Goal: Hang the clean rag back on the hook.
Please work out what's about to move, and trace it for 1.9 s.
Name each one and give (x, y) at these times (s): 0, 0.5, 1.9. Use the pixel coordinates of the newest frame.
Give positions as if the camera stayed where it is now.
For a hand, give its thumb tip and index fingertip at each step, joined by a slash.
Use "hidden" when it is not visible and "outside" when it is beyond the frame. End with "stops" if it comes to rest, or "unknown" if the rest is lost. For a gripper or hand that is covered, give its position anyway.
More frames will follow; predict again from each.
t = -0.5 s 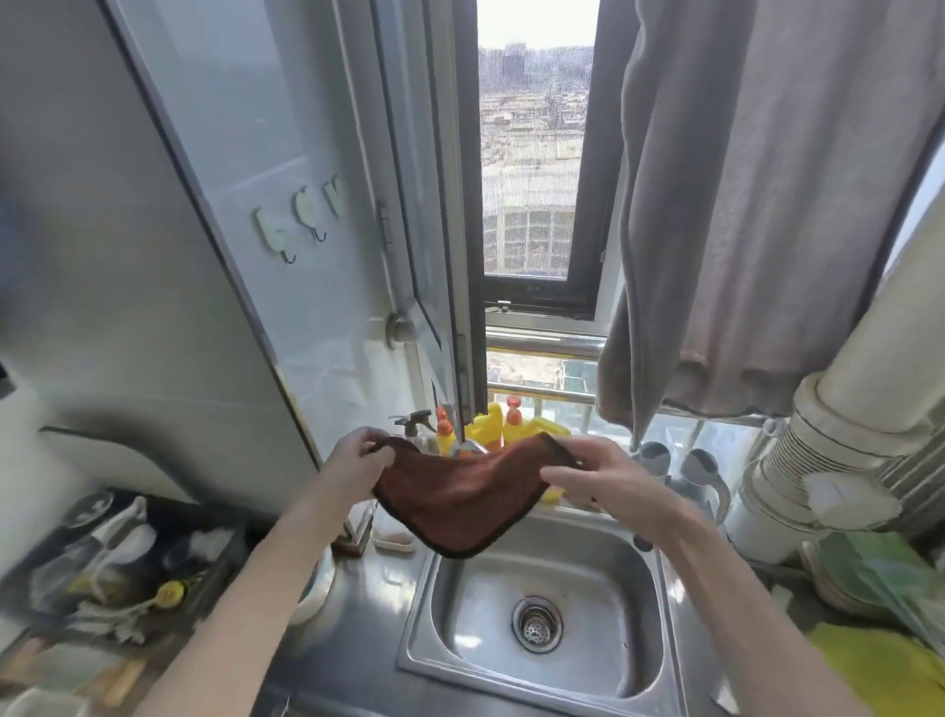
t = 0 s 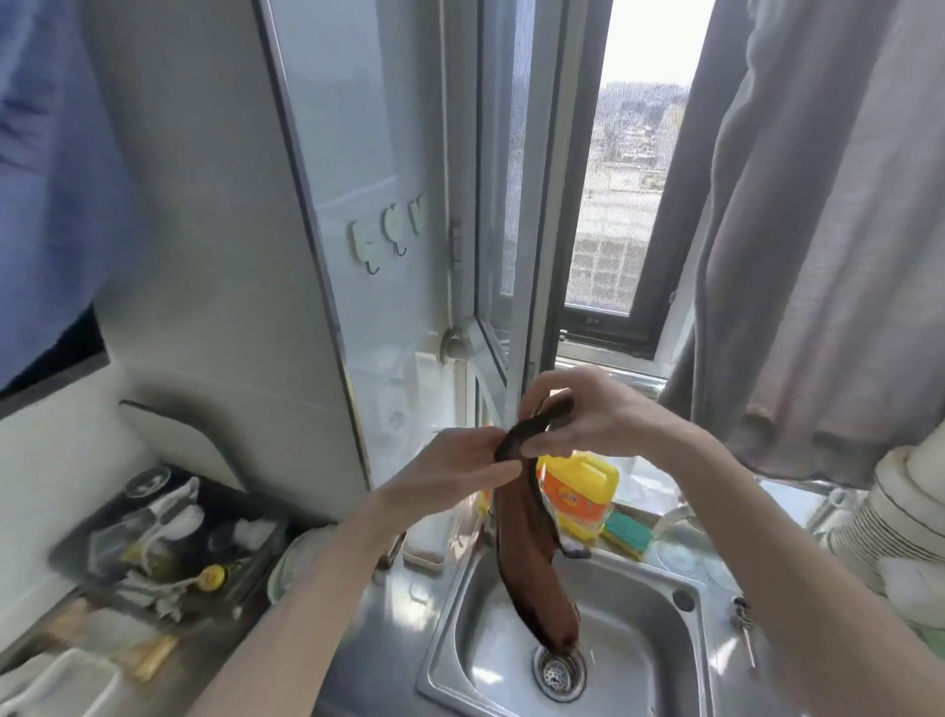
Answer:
brown rag with dark edging: (529, 540) (418, 474) (411, 336)
left hand: (510, 466)/(527, 451) (435, 390)/(449, 399) (382, 270)/(387, 282)
right hand: (525, 447)/(524, 419) (434, 408)/(435, 384) (381, 270)/(373, 279)

